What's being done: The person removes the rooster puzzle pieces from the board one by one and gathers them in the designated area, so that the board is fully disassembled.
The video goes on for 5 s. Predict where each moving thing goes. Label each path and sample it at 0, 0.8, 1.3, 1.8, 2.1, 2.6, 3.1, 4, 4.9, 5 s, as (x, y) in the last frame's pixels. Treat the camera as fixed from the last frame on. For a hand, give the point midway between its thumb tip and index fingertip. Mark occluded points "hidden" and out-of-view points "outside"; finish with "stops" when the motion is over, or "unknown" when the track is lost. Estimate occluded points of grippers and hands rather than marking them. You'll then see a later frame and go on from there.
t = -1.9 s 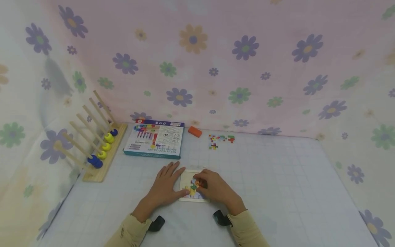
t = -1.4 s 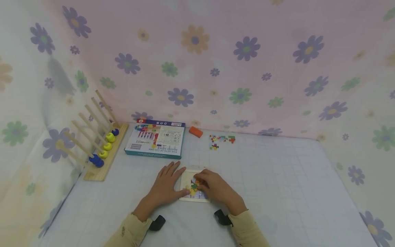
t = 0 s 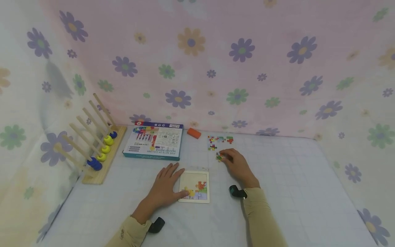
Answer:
green and yellow multicolored puzzle piece: (219, 157) (221, 147) stops
right hand: (224, 157) (227, 147) (226, 148) (226, 148) (227, 148) (228, 155) (220, 169) (207, 189) stops

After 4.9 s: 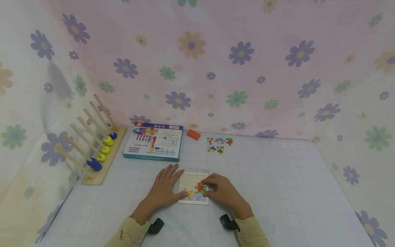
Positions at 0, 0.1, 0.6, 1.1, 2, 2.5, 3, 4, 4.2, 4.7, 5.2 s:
orange puzzle piece: (200, 187) (200, 187) (200, 187) (201, 185) (227, 158) (231, 149) stops
right hand: (205, 190) (205, 190) (205, 189) (205, 186) (231, 159) (235, 151) (235, 150) (236, 150) (236, 150) (231, 161) (209, 177)

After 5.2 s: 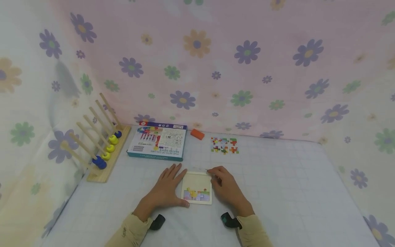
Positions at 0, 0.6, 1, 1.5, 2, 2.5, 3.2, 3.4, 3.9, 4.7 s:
purple and yellow corner puzzle piece: (187, 194) (187, 194) (187, 194) (188, 194) (188, 194) (188, 193) (196, 185) (201, 181) (211, 167) (216, 157)
right hand: (212, 177) (190, 195) (191, 196) (191, 196) (192, 194) (192, 193) (199, 185) (205, 181) (216, 167) (220, 157)

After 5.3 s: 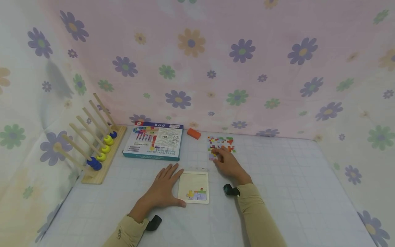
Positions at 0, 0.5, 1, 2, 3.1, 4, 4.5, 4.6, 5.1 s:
right hand: (217, 156) (216, 157) (216, 158) (203, 180) (196, 198) (196, 199) (194, 198) stops

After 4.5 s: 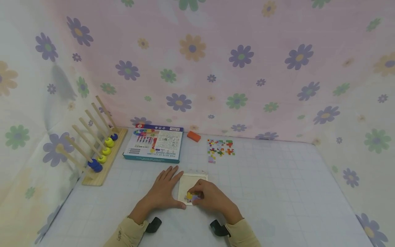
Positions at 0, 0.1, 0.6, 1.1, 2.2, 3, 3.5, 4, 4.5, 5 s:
yellow and purple edge puzzle piece: (191, 197) (191, 197) (190, 199) (189, 200) (208, 182) (219, 164) (221, 159) stops
right hand: (193, 200) (193, 200) (192, 201) (191, 202) (211, 184) (224, 165) (226, 160) stops

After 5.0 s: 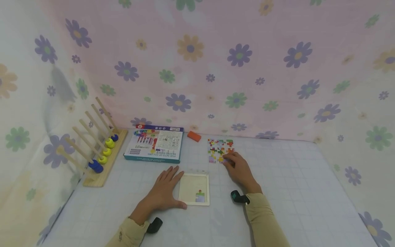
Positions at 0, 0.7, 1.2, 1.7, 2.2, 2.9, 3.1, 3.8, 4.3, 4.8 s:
purple and green corner puzzle piece: (200, 197) (200, 197) (200, 197) (200, 197) (199, 196) (200, 196) (200, 197) (199, 196) (204, 192) (223, 179)
right hand: (227, 160) (227, 165) (220, 179) (204, 192) (203, 195) (202, 199) (202, 198) (203, 197) (207, 192) (226, 181)

